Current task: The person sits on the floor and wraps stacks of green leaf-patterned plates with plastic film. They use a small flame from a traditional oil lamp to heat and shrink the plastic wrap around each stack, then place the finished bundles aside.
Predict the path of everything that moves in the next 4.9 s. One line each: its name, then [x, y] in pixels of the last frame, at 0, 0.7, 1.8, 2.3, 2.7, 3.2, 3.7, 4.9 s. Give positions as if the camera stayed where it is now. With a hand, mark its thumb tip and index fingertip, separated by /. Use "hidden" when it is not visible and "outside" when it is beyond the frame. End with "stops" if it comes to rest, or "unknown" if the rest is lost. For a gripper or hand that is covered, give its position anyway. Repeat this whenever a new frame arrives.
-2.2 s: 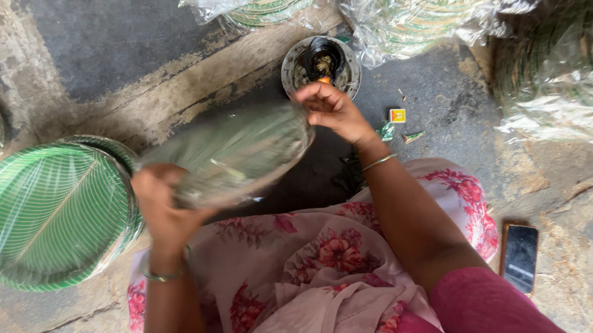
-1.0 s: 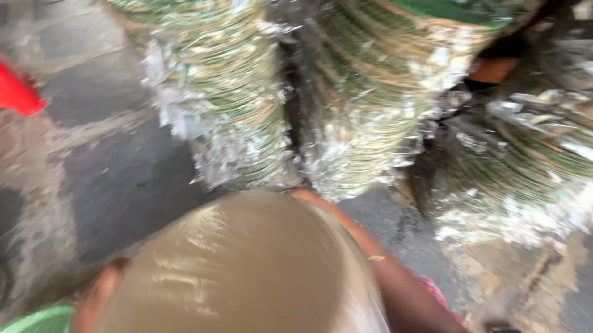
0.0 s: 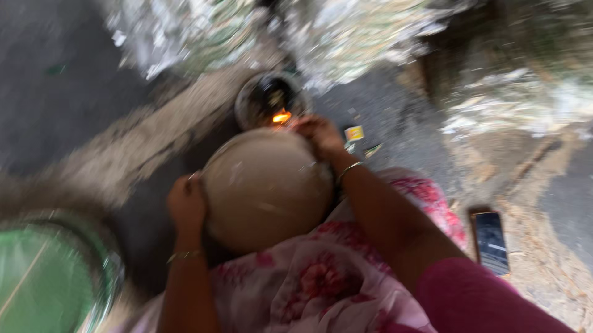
plastic-wrapped bundle of green leaf-patterned plates: [267, 190] [245, 200] [269, 184] [244, 188] [257, 210] [134, 211] outside outside
left hand: [197, 169]/[194, 172] [162, 173]/[169, 178] [230, 185]/[209, 189] [198, 187]/[182, 185] [226, 235]/[187, 193] [93, 322]/outside outside [145, 206]/[135, 200]
right hand: [297, 129]/[297, 121] [283, 150]/[280, 134] [287, 116]/[285, 120] [279, 130]/[278, 127] [273, 151]/[265, 160] [207, 180]/[197, 165] [48, 248]/[63, 198] [260, 19]/outside

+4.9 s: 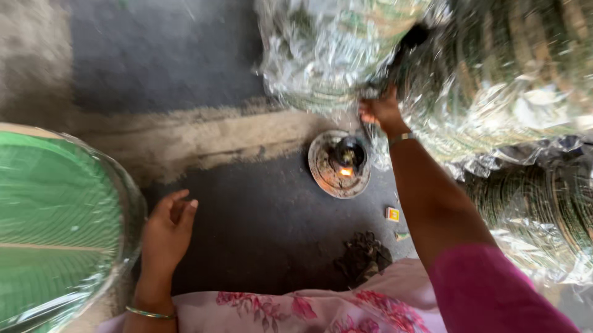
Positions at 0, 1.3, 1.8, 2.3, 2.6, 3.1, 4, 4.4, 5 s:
plastic-wrapped bundle of green leaf-patterned plates: hidden hidden outside outside [315, 249] outside [269, 255] [253, 181] [250, 193]
left hand: [195, 203]/[185, 193] [212, 200]/[205, 190] [213, 193]/[205, 181] [243, 245]/[222, 215] [358, 322]/[352, 292] outside [152, 192]/[152, 194] [149, 252]/[167, 238] [234, 229]/[203, 241]
right hand: [360, 98]/[390, 79] [243, 98]/[240, 101] outside outside [373, 285]/[359, 277] [408, 255]/[402, 221] [381, 198]/[376, 200] [339, 223]/[339, 220] [282, 209]/[297, 217]

